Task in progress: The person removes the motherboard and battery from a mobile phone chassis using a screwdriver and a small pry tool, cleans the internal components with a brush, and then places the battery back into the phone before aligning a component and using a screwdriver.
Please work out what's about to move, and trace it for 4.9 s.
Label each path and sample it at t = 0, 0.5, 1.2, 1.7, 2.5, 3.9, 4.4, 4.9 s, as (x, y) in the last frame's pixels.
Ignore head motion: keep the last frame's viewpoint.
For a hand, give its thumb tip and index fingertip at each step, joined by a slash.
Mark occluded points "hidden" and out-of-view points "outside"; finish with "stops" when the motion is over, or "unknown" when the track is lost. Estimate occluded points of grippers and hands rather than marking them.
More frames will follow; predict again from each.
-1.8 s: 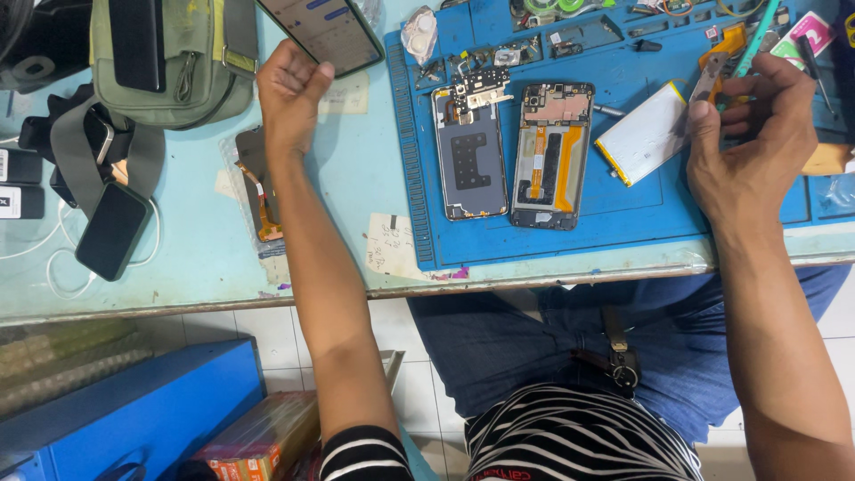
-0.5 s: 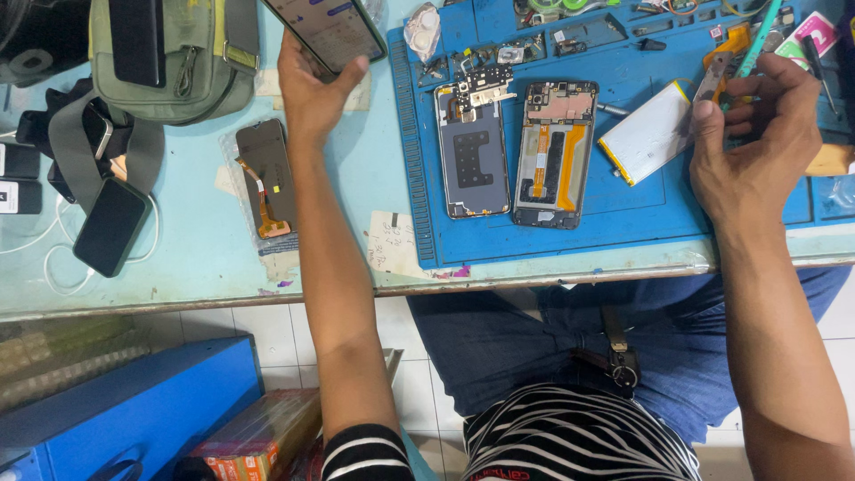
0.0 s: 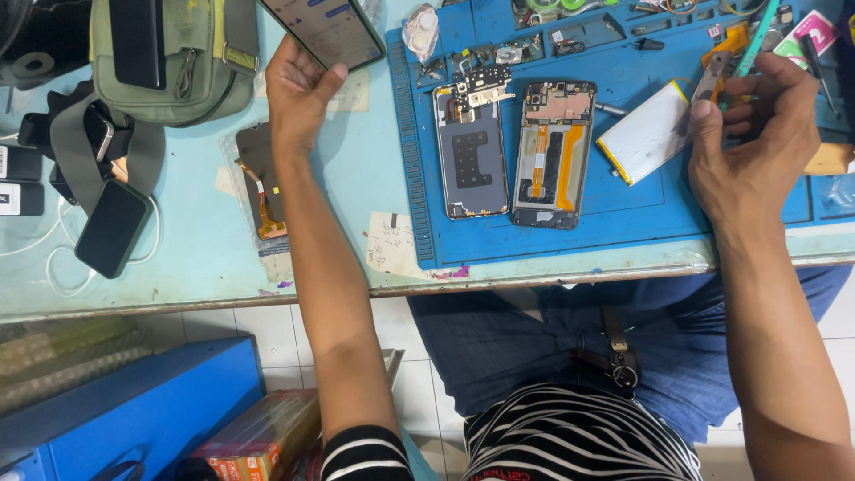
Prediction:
open phone chassis with orange flex cables: (553, 154) (553, 154) (553, 154) (553, 154) (559, 128) (507, 97) (517, 100) (509, 103)
green toothbrush: (759, 37) (759, 37) (759, 37) (759, 37) hidden (727, 63) (713, 85) (639, 6)
left hand: (344, 68)/(326, 28) (357, 29)/(319, 11) (256, 59)/(266, 76) (545, 161)/(539, 70) (503, 65)/(563, 35) (537, 58)/(555, 34) (552, 78)/(563, 43) (540, 76)/(550, 55)
right hand: (706, 122)/(755, 81) (708, 122)/(752, 82) (707, 122)/(753, 78) outside (620, 40)/(609, 45) (742, 19)/outside (745, 58)/(712, 54) (668, 33)/(681, 7)

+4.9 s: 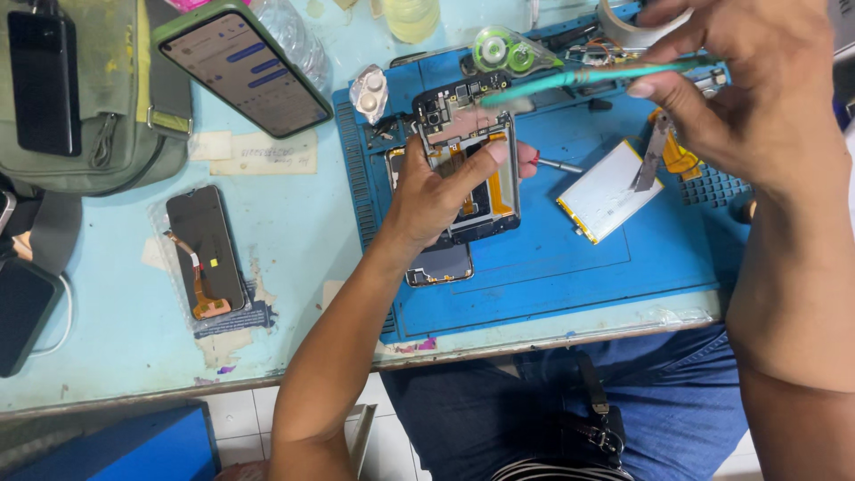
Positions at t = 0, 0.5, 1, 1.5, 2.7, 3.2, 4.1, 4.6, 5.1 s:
open phone chassis with orange flex cables: (468, 160) (463, 149) (466, 148) (509, 181) (496, 170) (509, 177) stops
green toothbrush: (608, 75) (577, 101) (578, 100) (595, 143) (640, 106) (622, 120) (611, 119) (621, 115) (620, 118)
left hand: (501, 146)/(510, 119) (492, 142)/(501, 108) (494, 139)/(505, 106) (533, 170)/(545, 142) (515, 155)/(526, 133) (529, 169)/(541, 138) (528, 166)/(535, 147) (529, 165)/(538, 150) (530, 165)/(539, 142)
right hand: (637, 99)/(650, 73) (625, 94)/(642, 82) (632, 95)/(637, 79) (644, 130)/(641, 116) (676, 98)/(687, 91) (649, 112)/(650, 92) (639, 118)/(643, 104) (641, 107)/(652, 105) (638, 111)/(645, 105)

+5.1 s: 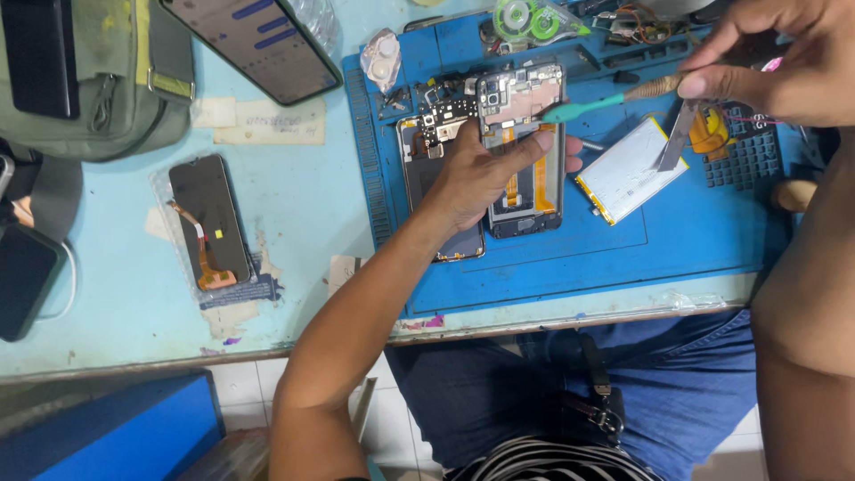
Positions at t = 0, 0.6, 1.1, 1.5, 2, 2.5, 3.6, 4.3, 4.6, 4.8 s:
green toothbrush: (648, 90) (630, 95) (643, 87) (651, 79) (646, 70) (578, 80) (621, 6) (608, 95) stops
left hand: (549, 137)/(558, 114) (548, 140)/(558, 118) (549, 139)/(559, 114) (548, 140)/(556, 119) (551, 145)/(561, 112) (551, 148)/(564, 122) (523, 123)/(563, 107) (524, 146)/(548, 87) (541, 132)/(536, 69) (541, 131)/(540, 69)
right hand: (666, 83)/(674, 77) (658, 92)/(668, 80) (675, 87)/(684, 76) (678, 86)/(682, 74) (679, 73)/(688, 67) (608, 122)/(584, 116) (645, 40)/(630, 41) (644, 86)/(658, 73) (641, 96)/(656, 84) (648, 98)/(661, 81)

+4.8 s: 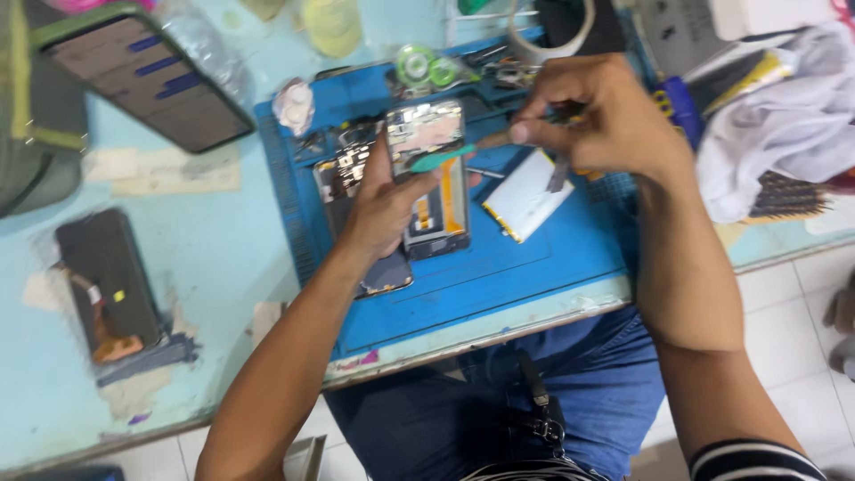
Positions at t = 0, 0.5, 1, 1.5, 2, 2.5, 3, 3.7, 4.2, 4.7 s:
open phone chassis with orange flex cables: (430, 178) (433, 179) (429, 180) (433, 177) (434, 176) (433, 177) (362, 219) (412, 195) (410, 185) (419, 185)
green toothbrush: (490, 142) (496, 148) (498, 144) (501, 122) (499, 145) (495, 118) (403, 154) (423, 197) (445, 115) (471, 132)
left hand: (440, 170)/(431, 119) (448, 175)/(440, 123) (439, 174)/(431, 127) (427, 179)/(425, 123) (426, 186)/(417, 117) (429, 173)/(431, 129) (367, 200)/(320, 144) (429, 185)/(406, 141) (430, 177)/(426, 163) (425, 181)/(433, 167)
right hand: (519, 138)/(526, 123) (523, 143)/(534, 135) (521, 134)/(528, 130) (524, 116)/(534, 110) (514, 134)/(523, 128) (515, 113)/(525, 117) (428, 157)/(432, 160) (433, 182)/(417, 169) (479, 131)/(479, 122) (495, 135)/(503, 130)

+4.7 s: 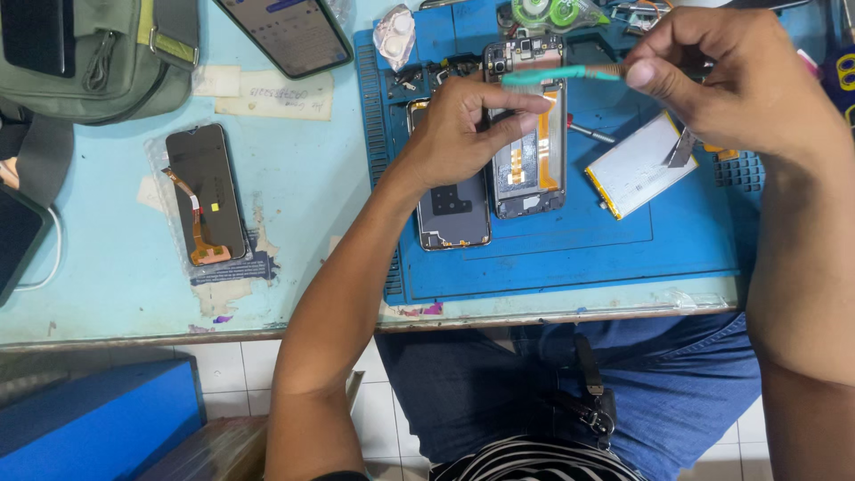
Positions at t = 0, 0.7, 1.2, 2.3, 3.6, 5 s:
green toothbrush: (604, 72) (602, 130) (603, 114) (597, 101) (624, 78) (573, 83)
left hand: (536, 124)/(550, 108) (536, 123)/(548, 110) (531, 122)/(552, 101) (536, 118)/(549, 102) (549, 138)/(550, 123) (547, 134)/(554, 88)
right hand: (635, 78)/(645, 73) (632, 129)/(632, 118) (626, 99)/(636, 89) (624, 91)/(634, 87) (649, 76)/(662, 74) (565, 110)/(575, 85)

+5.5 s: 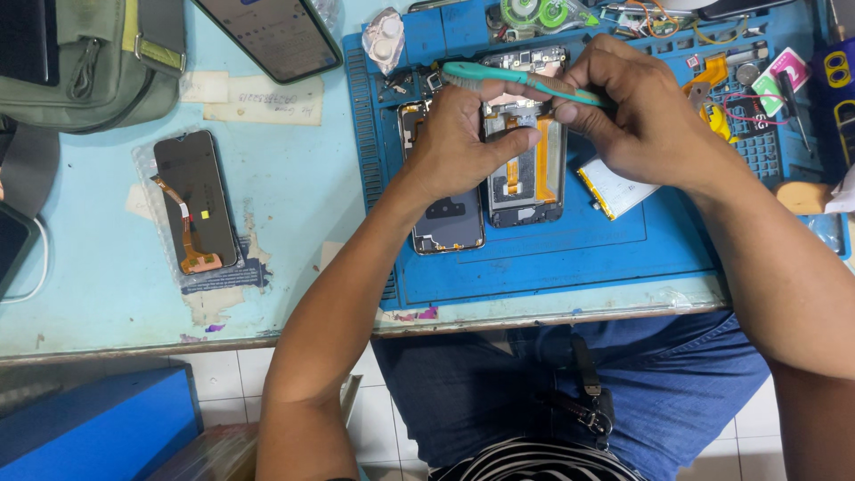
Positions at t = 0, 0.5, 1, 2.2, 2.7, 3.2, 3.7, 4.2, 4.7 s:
open phone chassis with orange flex cables: (525, 136) (522, 134) (521, 133) (521, 135) (516, 129) (509, 126) (503, 126) (505, 124) (513, 130)
green toothbrush: (548, 86) (543, 84) (540, 89) (539, 136) (540, 132) (525, 156) (537, 154) (538, 131) (545, 125)
left hand: (537, 138)/(544, 99) (536, 136)/(542, 102) (534, 137)/(530, 94) (531, 128)/(532, 97) (525, 124)/(531, 94) (518, 120)/(523, 88) (516, 119)/(520, 81) (517, 121)/(508, 82) (510, 123)/(511, 86)
right hand: (558, 113)/(565, 94) (556, 112)/(561, 95) (548, 120)/(557, 85) (555, 125)/(557, 70) (561, 119)/(567, 86) (549, 122)/(546, 111) (556, 135)/(556, 110) (556, 125)/(555, 106) (577, 123)/(564, 99)

